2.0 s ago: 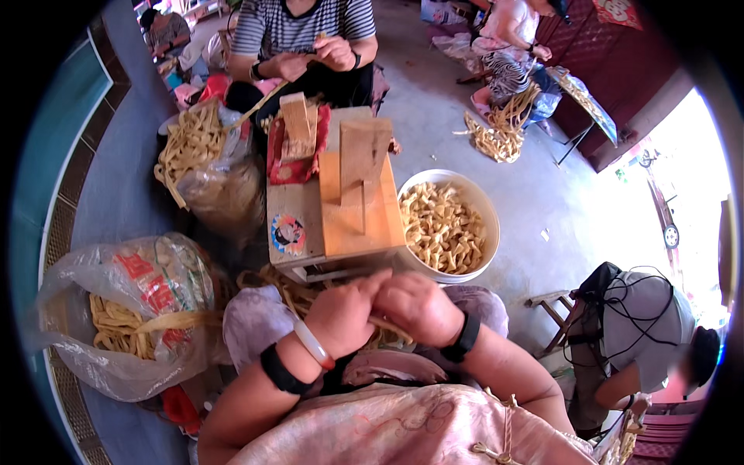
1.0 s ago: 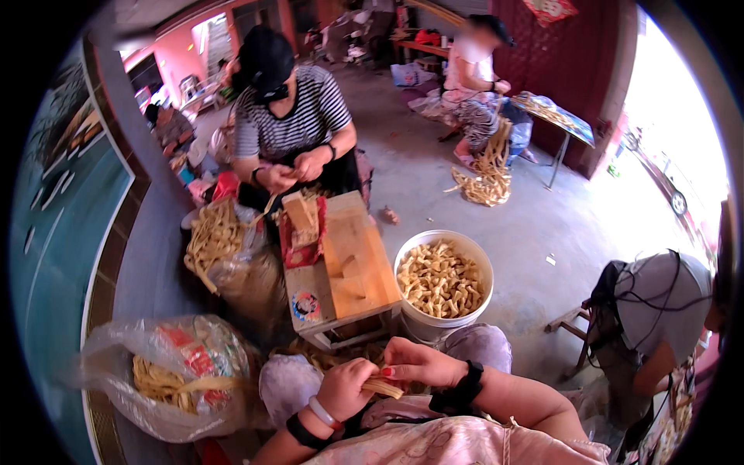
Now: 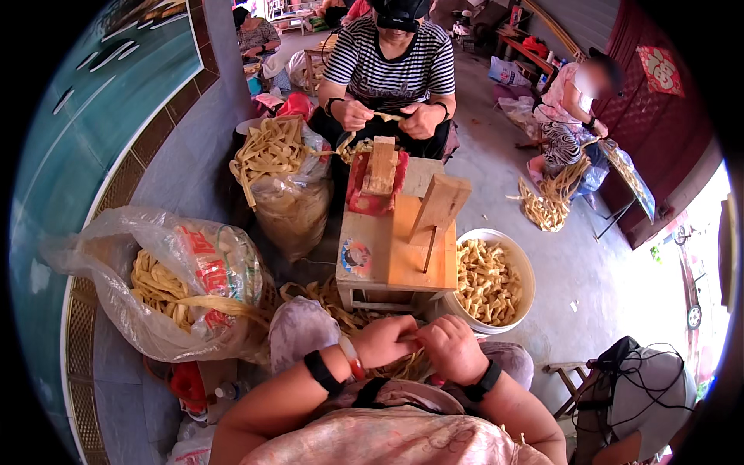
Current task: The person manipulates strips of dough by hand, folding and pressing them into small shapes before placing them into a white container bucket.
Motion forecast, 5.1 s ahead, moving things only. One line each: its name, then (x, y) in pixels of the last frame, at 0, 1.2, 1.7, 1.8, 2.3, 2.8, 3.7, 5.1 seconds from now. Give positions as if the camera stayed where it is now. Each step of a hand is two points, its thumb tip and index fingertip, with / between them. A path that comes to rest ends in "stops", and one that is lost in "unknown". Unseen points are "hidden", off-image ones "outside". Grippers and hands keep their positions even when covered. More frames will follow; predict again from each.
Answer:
pale yellow dough strip: (416, 342) (422, 332) (424, 312) (420, 309) (410, 323) (426, 257) (412, 345) (396, 334)
left hand: (414, 338)/(409, 337) (415, 324)/(421, 311) (416, 313)/(422, 312) (413, 306)/(417, 311) (412, 293)/(413, 289) (411, 258)/(404, 263) (403, 342)/(417, 330) (394, 301)/(398, 308)
right hand: (429, 341)/(426, 332) (426, 332)/(425, 309) (421, 329)/(422, 327) (421, 328)/(420, 329) (422, 338)/(431, 333) (443, 269)/(444, 265) (419, 345)/(423, 338) (412, 339)/(414, 346)

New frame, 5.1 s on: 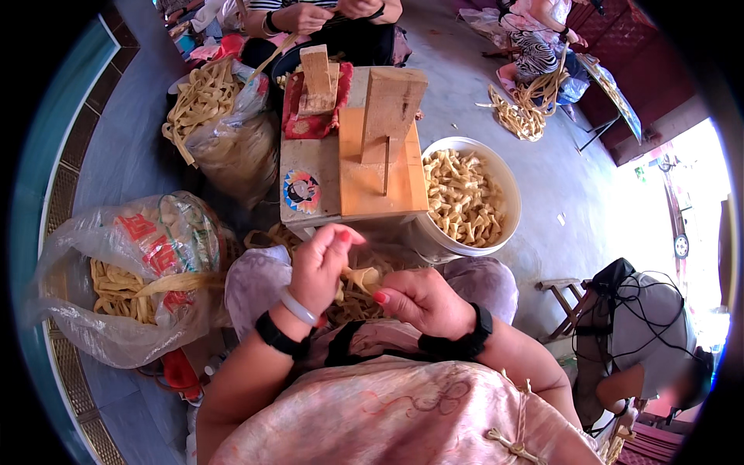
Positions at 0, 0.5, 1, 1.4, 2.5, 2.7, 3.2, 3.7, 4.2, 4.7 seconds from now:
pale yellow dough strip: (362, 278) (364, 266) (384, 176) (340, 206) (385, 305) (400, 323) (395, 280) (378, 245) (391, 259) (402, 271)
small folded dough piece: hidden hidden hidden (406, 221) (404, 291) (437, 333) hidden hidden hidden hidden
left hand: (352, 238)/(360, 245) (361, 225)/(365, 226) (364, 180)/(358, 186) (357, 224)/(349, 205) (382, 302)/(381, 291) (394, 323)/(395, 310) (376, 286)/(378, 276) (364, 255)/(369, 265) (395, 304)/(404, 296) (398, 271)/(400, 256)
right hand: (381, 283)/(387, 289) (387, 276)/(397, 270) (410, 181)/(410, 177) (428, 225)/(418, 207) (419, 295)/(414, 291) (413, 317)/(413, 307) (444, 250)/(448, 223) (435, 254)/(425, 242) (406, 295)/(402, 286) (413, 271)/(404, 253)

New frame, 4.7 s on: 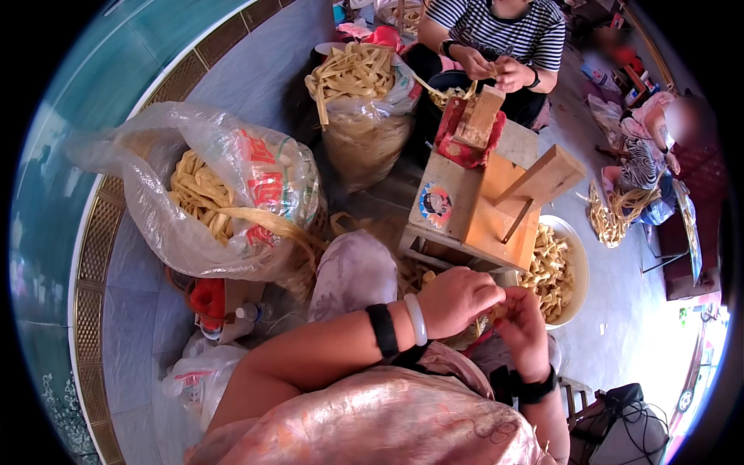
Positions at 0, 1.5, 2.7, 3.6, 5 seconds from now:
pale yellow dough strip: (493, 312) (484, 278) (479, 292) (486, 296) (476, 297)
left hand: (490, 310)/(500, 298) (480, 252)/(470, 253) (469, 290)/(488, 272) (477, 301)/(481, 290) (481, 262)/(479, 258)
right hand: (500, 316)/(501, 297) (507, 303)/(513, 297) (469, 340)/(472, 321) (492, 309)/(500, 290) (492, 322)/(500, 315)

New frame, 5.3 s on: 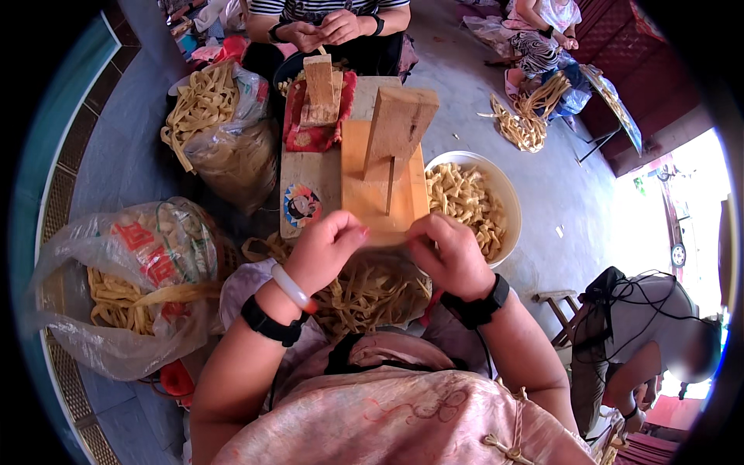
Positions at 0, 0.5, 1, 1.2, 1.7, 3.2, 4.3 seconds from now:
pale yellow dough strip: (386, 238) (380, 251) (393, 276) (390, 278) (384, 282) (381, 261) (383, 277)
left hand: (367, 232)/(360, 239) (372, 239)/(375, 246) (370, 297)/(389, 277) (385, 317)/(392, 308) (386, 290)/(387, 276) (363, 256)/(363, 264) (363, 297)/(381, 281)
right hand: (418, 243)/(415, 236) (407, 262)/(404, 239) (389, 325)/(384, 315) (395, 308)/(398, 300) (393, 295)/(393, 269) (411, 265)/(411, 258) (383, 327)/(379, 316)

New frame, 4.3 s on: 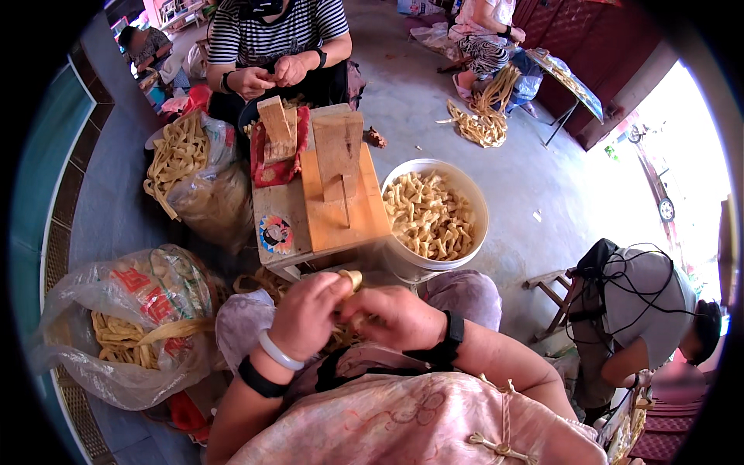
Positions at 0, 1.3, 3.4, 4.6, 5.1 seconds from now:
left hand: (337, 304)/(350, 286) (342, 290)/(349, 280) (325, 294)/(337, 293) (361, 300)/(357, 284) (349, 298)/(350, 288)
right hand: (359, 327)/(352, 317) (361, 298)/(360, 287) (379, 304)/(368, 292) (372, 300)/(354, 281) (364, 301)/(359, 283)

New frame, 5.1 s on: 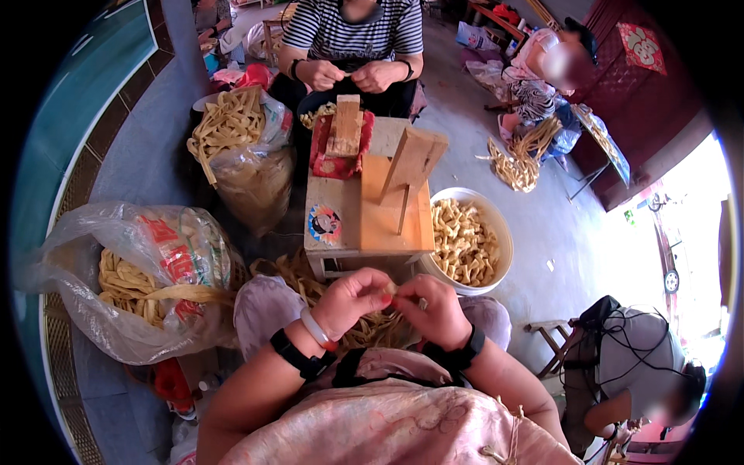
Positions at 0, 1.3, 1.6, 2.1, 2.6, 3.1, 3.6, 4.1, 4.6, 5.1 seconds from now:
pale yellow dough strip: (393, 293) (398, 240) (387, 225) (392, 282) (397, 300) (402, 318) (399, 304) (395, 298) (384, 302) (399, 236)
left hand: (387, 299)/(390, 290) (381, 240)/(373, 237) (378, 228)/(369, 231) (363, 286)/(359, 299) (393, 337)/(398, 327) (392, 324)/(405, 313) (392, 312)/(395, 302) (390, 299)/(395, 302) (384, 279)/(390, 262) (382, 231)/(376, 238)
right hand: (400, 305)/(400, 287) (424, 244)/(425, 239) (442, 223)/(444, 219) (429, 279)/(424, 262) (398, 328)/(398, 324) (404, 301)/(398, 298) (411, 310)/(412, 301) (395, 312)/(402, 311) (398, 316)/(405, 306) (423, 240)/(422, 235)

